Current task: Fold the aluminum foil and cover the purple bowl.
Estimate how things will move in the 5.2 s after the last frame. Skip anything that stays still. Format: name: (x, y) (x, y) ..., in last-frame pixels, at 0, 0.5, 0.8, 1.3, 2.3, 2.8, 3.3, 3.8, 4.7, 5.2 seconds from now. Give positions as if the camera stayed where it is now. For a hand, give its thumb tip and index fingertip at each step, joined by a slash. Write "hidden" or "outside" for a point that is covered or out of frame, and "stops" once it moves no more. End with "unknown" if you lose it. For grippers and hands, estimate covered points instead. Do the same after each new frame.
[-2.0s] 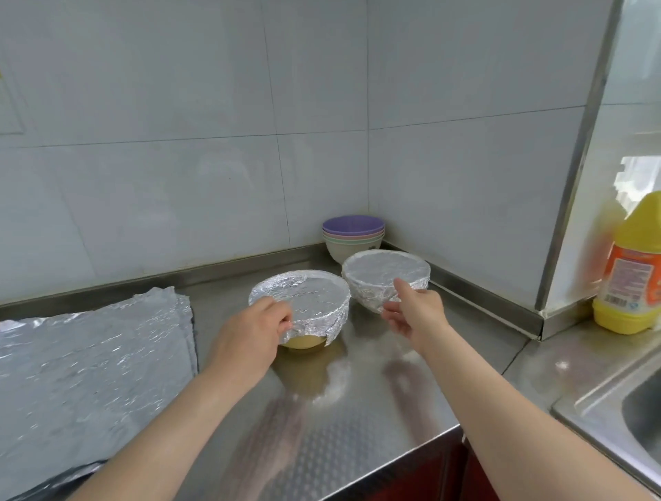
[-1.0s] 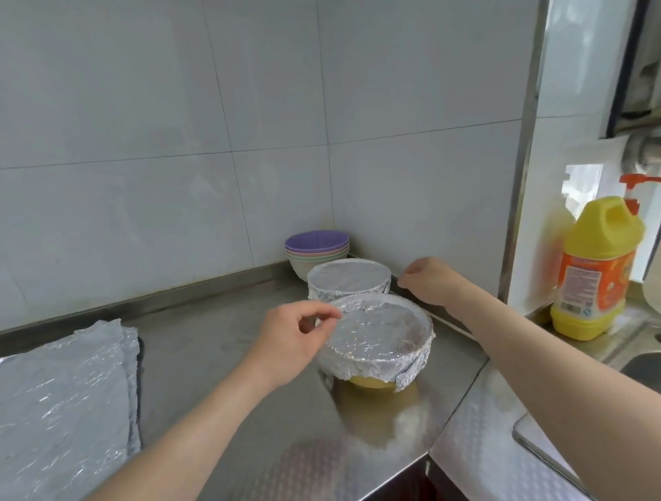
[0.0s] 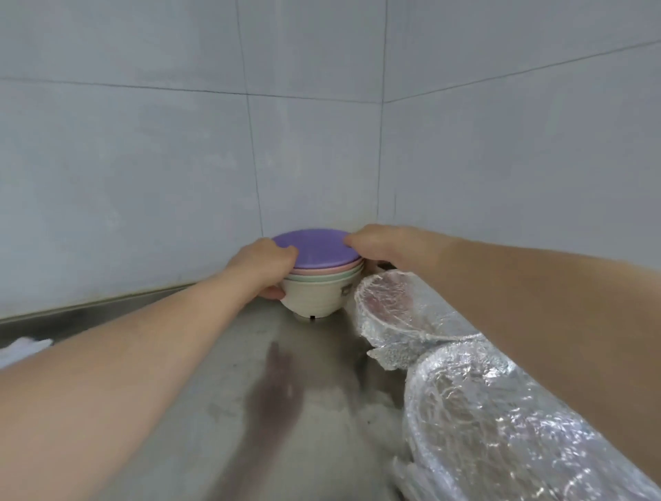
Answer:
foil-covered yellow bowl: (506, 434) (506, 434) (506, 434) (489, 405) (434, 307) (476, 312) (448, 306) stops
stack of pastel bowls: (316, 290) (187, 370) (55, 407) stops
purple bowl: (315, 250) (206, 298) (192, 302) (192, 302) (192, 302) (192, 302) (220, 282) (261, 341) (335, 457) (335, 457)
aluminum foil sheet: (21, 352) (21, 352) (21, 352) (21, 352) (21, 352) (21, 352) (21, 352) (21, 352) outside outside
left hand: (289, 250)/(284, 263) (134, 285)/(121, 300) outside outside (483, 405)/(486, 328) (293, 326)/(301, 304) (197, 327)/(187, 326) outside unknown
right hand: (347, 242)/(350, 258) (245, 277)/(285, 250) (548, 353)/(525, 300) (620, 405)/(603, 356) (523, 317)/(517, 300) (467, 314)/(452, 283) (133, 432)/(176, 351) (363, 284)/(306, 323) outside unknown

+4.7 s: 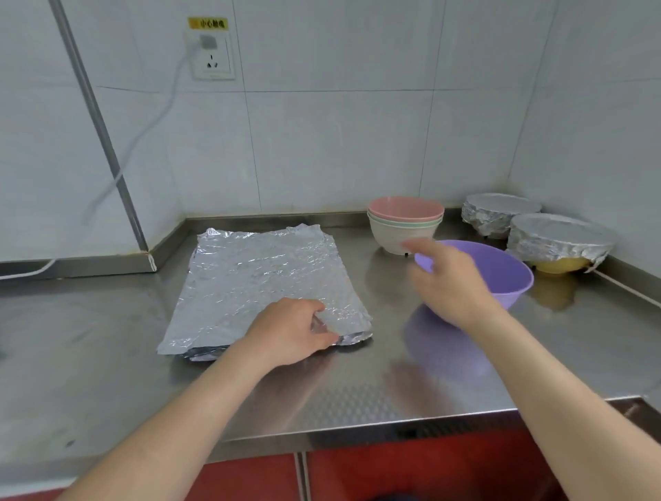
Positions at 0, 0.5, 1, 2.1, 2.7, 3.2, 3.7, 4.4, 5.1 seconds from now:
aluminum foil sheet: (266, 284) (257, 280) (271, 297) (295, 259) (289, 290) (287, 295) (285, 302) stops
left hand: (339, 333)/(326, 302) (287, 310)/(288, 314) (266, 347)/(278, 344) (198, 312)/(197, 300) (204, 324)/(184, 341) (201, 331)/(170, 347) (193, 347)/(160, 358) (285, 348)/(289, 308) (283, 355)/(291, 313)
right hand: (417, 266)/(403, 239) (322, 330)/(313, 293) (365, 326)/(328, 316) (349, 287)/(347, 291) (336, 325)/(360, 339) (354, 312)/(373, 330) (356, 331)/(385, 338) (362, 338)/(375, 344) (302, 371)/(329, 318)

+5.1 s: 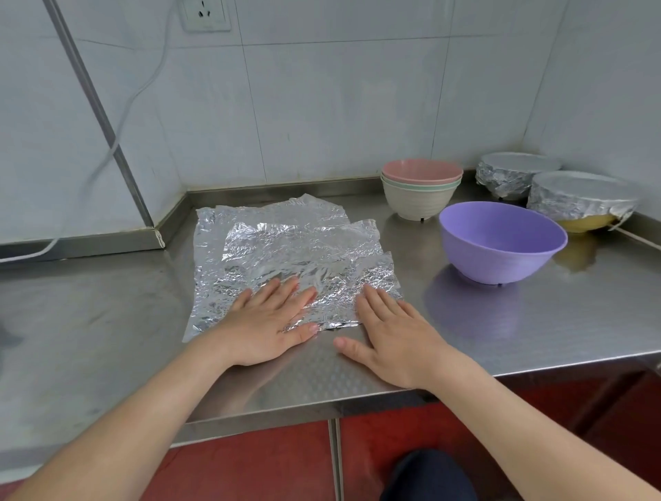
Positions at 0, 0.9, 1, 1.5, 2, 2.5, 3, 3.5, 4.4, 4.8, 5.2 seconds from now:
purple bowl: (501, 241) (501, 241) (501, 241) (501, 241) (501, 241) (518, 240) (576, 300) stops
aluminum foil sheet: (305, 277) (317, 241) (344, 172) (459, 116) (544, 117) (510, 159) (502, 239) (498, 244) stops
left hand: (316, 326)/(316, 284) (278, 218)/(285, 214) (278, 168)/(286, 164) (357, 168)/(366, 169) (509, 168)/(506, 174) (497, 258)/(497, 258) (512, 296)/(516, 261) (487, 283)/(491, 281) (470, 276)/(483, 276) (470, 274)/(486, 272) (477, 283)/(490, 271)
right hand: (340, 341)/(356, 288) (412, 272)/(442, 238) (411, 247)/(432, 224) (537, 198)/(548, 182) (532, 221)/(543, 169) (611, 217)/(584, 181) (570, 282)/(516, 265) (556, 289)/(536, 270) (574, 273)/(551, 279) (552, 283)/(547, 281) (552, 289)/(525, 271)

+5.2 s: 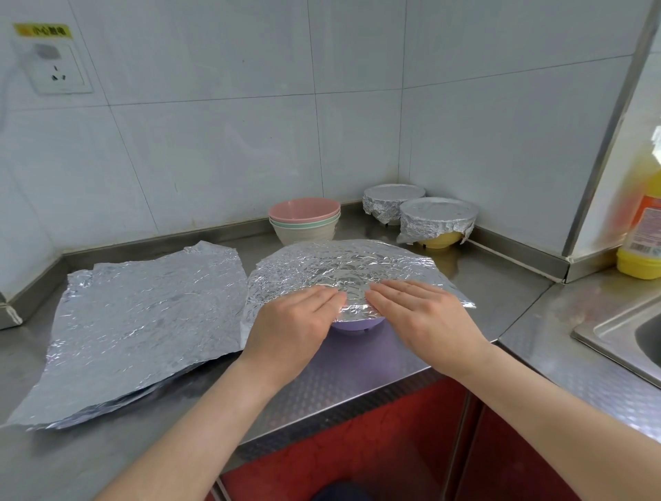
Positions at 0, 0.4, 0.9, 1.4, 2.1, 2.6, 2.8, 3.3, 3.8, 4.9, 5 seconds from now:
purple bowl: (356, 323) (356, 323) (356, 323) (361, 319) (376, 340) (365, 340) (367, 339) (368, 334) (364, 334) (350, 331) (349, 332)
aluminum foil sheet: (346, 275) (350, 273) (350, 274) (348, 272) (346, 282) (354, 283) (354, 283) (359, 296) (356, 294) (349, 297) (348, 297)
left hand: (326, 313)/(341, 299) (359, 300)/(358, 290) (359, 302)/(360, 298) (341, 305)/(349, 303) (370, 314)/(373, 306) (352, 321)/(356, 314) (359, 324)/(359, 316) (369, 321)/(370, 314) (365, 325)/(367, 317) (349, 317)/(354, 313) (349, 321)/(350, 314)
right hand: (389, 307)/(369, 295) (390, 305)/(372, 297) (375, 310)/(368, 296) (377, 302)/(374, 301) (379, 315)/(373, 312) (372, 320)/(369, 322) (382, 318)/(375, 322) (379, 315)/(374, 313) (375, 325)/(374, 325) (358, 323)/(356, 320) (363, 322)/(363, 321)

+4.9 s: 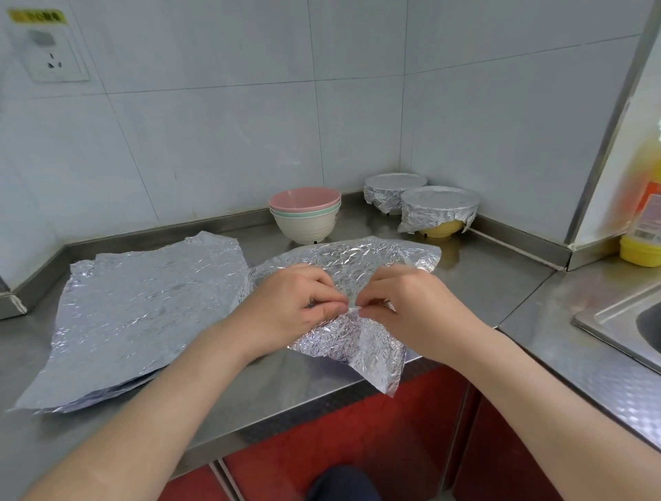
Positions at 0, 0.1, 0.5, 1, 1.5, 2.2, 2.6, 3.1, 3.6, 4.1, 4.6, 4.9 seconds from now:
aluminum foil sheet: (349, 284) (348, 284) (342, 293) (340, 292) (353, 299) (353, 287) (349, 278) (349, 285) (348, 280) (357, 289) (356, 281) (356, 283)
left hand: (349, 304)/(354, 300) (349, 307)/(350, 301) (289, 265)/(283, 251) (268, 282)/(272, 273) (356, 309)/(355, 306) (355, 316)/(352, 311) (366, 312)/(365, 307) (349, 302)/(351, 304) (368, 311)/(365, 309) (367, 317)/(369, 313) (365, 314)/(367, 310) (357, 311)/(359, 296)
right hand: (358, 310)/(356, 307) (363, 309)/(363, 308) (376, 305)/(377, 306) (382, 305)/(380, 304) (405, 299)/(397, 299) (378, 317)/(374, 306) (368, 310)/(363, 299) (380, 306)/(374, 302) (378, 315)/(378, 312) (369, 318)/(373, 315) (364, 325)/(370, 313) (375, 321)/(379, 315)

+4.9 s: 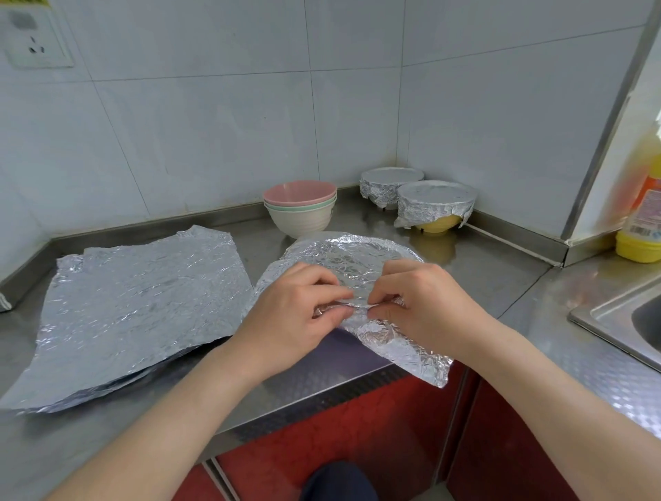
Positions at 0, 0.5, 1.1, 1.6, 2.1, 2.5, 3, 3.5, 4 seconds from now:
left hand: (353, 308)/(355, 292) (347, 296)/(349, 286) (335, 307)/(335, 300) (337, 302)/(339, 295) (342, 299)/(340, 299) (345, 294)/(343, 297) (368, 299)/(372, 296) (351, 311)/(350, 308) (351, 307)/(345, 309)
right hand: (371, 318)/(374, 311) (366, 296)/(369, 300) (340, 312)/(350, 311) (360, 301)/(360, 309) (350, 308)/(351, 304) (354, 303)/(355, 303) (401, 300)/(377, 290) (357, 312)/(357, 306) (364, 316)/(362, 310)

